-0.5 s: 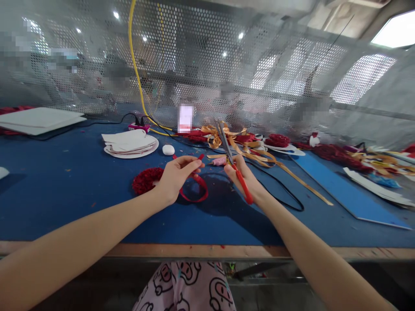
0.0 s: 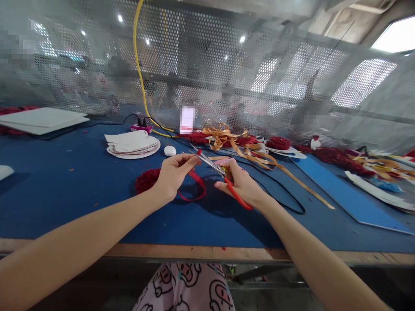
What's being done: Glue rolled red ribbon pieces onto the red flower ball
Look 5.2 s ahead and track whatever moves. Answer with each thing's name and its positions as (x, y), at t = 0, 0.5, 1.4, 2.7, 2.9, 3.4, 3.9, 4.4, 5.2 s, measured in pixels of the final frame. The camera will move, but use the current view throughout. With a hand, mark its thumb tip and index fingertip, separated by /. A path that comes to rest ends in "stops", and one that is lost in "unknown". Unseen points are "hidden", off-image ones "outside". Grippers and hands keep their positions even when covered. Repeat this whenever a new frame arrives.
red-handled scissors: (225, 178) (226, 179) (227, 178) (235, 162) (235, 162) (235, 162) (229, 171) (221, 177) (220, 180)
red ribbon strip: (198, 181) (198, 181) (199, 182) (204, 191) (204, 191) (204, 191) (196, 177) (197, 180) (198, 181)
left hand: (202, 158)/(199, 162) (202, 165)/(200, 168) (203, 165)/(200, 166) (213, 179)/(211, 181) (211, 179)/(211, 182) (210, 178)/(209, 182) (197, 155)/(193, 157) (200, 160)/(197, 164) (198, 164)/(198, 164)
right hand: (215, 183)/(218, 166) (215, 186)/(219, 170) (217, 184)/(222, 170) (216, 169)/(224, 166) (216, 172)/(224, 167) (216, 171)/(227, 166) (218, 175)/(226, 167) (212, 184)/(218, 167) (211, 185)/(220, 174)

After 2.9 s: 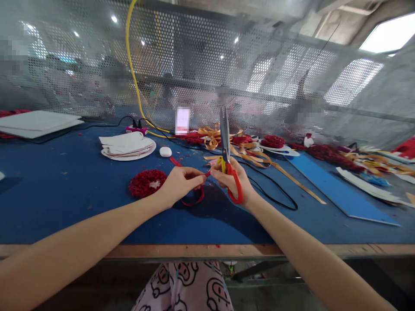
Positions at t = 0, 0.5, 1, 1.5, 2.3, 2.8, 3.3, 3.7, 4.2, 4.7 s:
red-handled scissors: (228, 161) (228, 161) (223, 170) (216, 176) (215, 179) (224, 163) (227, 162) (226, 164) (226, 166) (225, 168)
red ribbon strip: (198, 190) (198, 190) (191, 177) (192, 179) (193, 181) (195, 189) (197, 189) stops
left hand: (206, 178)/(205, 181) (204, 177)/(203, 181) (190, 155)/(187, 158) (194, 160)/(192, 164) (192, 164)/(192, 164) (205, 173)/(203, 165) (206, 177)/(205, 179) (206, 177)/(204, 181) stops
right hand: (209, 171)/(218, 166) (209, 170)/(220, 165) (213, 174)/(221, 166) (207, 183)/(213, 166) (206, 185)/(215, 174) (207, 174)/(217, 165) stops

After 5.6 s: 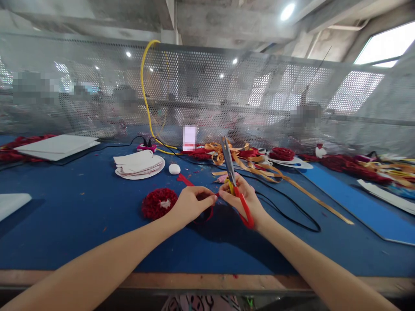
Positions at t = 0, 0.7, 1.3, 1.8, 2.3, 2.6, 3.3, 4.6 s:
red-handled scissors: (234, 186) (236, 181) (236, 183) (234, 184) (231, 189) (229, 192) (228, 195) (232, 184)
red ribbon strip: (209, 210) (209, 210) (209, 211) (210, 212) (202, 197) (201, 196) (201, 198) (207, 208)
left hand: (216, 198)/(215, 201) (218, 198)/(215, 199) (219, 200)/(216, 200) (219, 200)/(216, 202) (202, 175)/(200, 177) (200, 174)/(198, 176) (205, 182)/(205, 185) (219, 198)/(213, 184)

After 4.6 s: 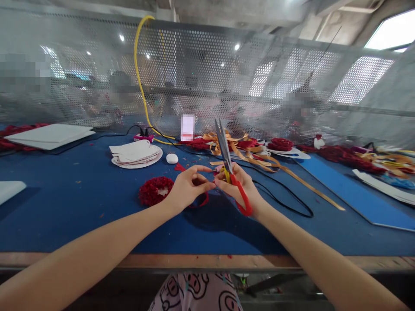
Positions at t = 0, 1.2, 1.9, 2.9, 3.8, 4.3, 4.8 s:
red-handled scissors: (230, 172) (227, 181) (228, 184) (228, 178) (230, 171) (232, 171) (228, 178)
red ribbon strip: (204, 195) (198, 184) (201, 187) (202, 190) (206, 195) (206, 193) (199, 186)
left hand: (216, 185)/(211, 172) (198, 162)/(196, 163) (205, 171)/(202, 174) (209, 175)/(202, 170) (218, 188)/(214, 184) (214, 184)/(212, 185) (203, 168)/(200, 170)
right hand: (214, 183)/(223, 172) (217, 187)/(223, 174) (217, 192)/(226, 179) (217, 182)/(228, 181) (215, 182)/(225, 173) (218, 179)/(227, 173) unknown

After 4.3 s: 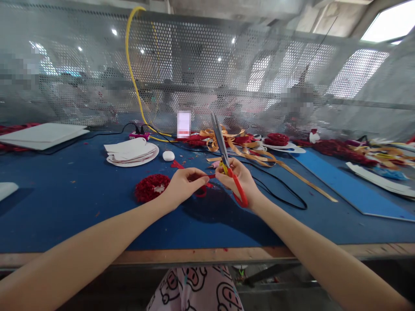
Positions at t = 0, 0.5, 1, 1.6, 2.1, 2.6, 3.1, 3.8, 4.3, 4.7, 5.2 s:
red-handled scissors: (228, 166) (224, 173) (220, 179) (219, 181) (220, 180) (225, 169) (220, 157) (221, 162) (222, 165) (223, 166) (226, 163)
red ribbon strip: (202, 188) (195, 181) (191, 179) (194, 181) (194, 181) (197, 185) (198, 185) (205, 169) (187, 200) (189, 198) (189, 196)
left hand: (210, 179)/(208, 180) (198, 164)/(196, 166) (191, 160)/(191, 162) (196, 165)/(195, 168) (197, 165)/(195, 165) (207, 172)/(204, 167) (208, 172)/(202, 165) (203, 171)/(205, 168) (215, 176)/(210, 181) (212, 178)/(205, 181) (206, 173)/(203, 179)

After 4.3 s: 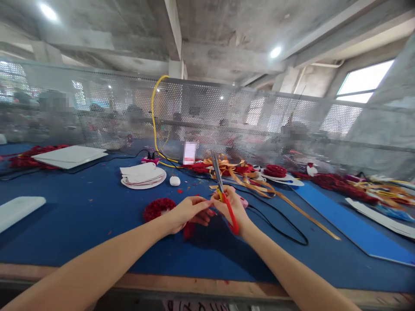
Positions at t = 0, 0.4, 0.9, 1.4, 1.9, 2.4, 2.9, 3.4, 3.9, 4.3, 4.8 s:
red-handled scissors: (222, 194) (223, 194) (226, 191) (226, 191) (220, 195) (215, 200) (215, 205) (215, 206) (220, 200) (225, 191) (227, 190)
red ribbon strip: (191, 225) (192, 223) (192, 221) (192, 222) (193, 220) (191, 210) (193, 212) (193, 211) (193, 211) (192, 222) (192, 223)
left hand: (216, 203)/(212, 208) (214, 205)/(207, 207) (208, 200)/(206, 205) (208, 202)/(207, 204) (207, 202)/(206, 203) (188, 179)/(184, 180) (193, 189)/(193, 188) (194, 189)/(193, 188) (201, 190)/(198, 189) (212, 204)/(208, 197) (210, 205)/(207, 207)

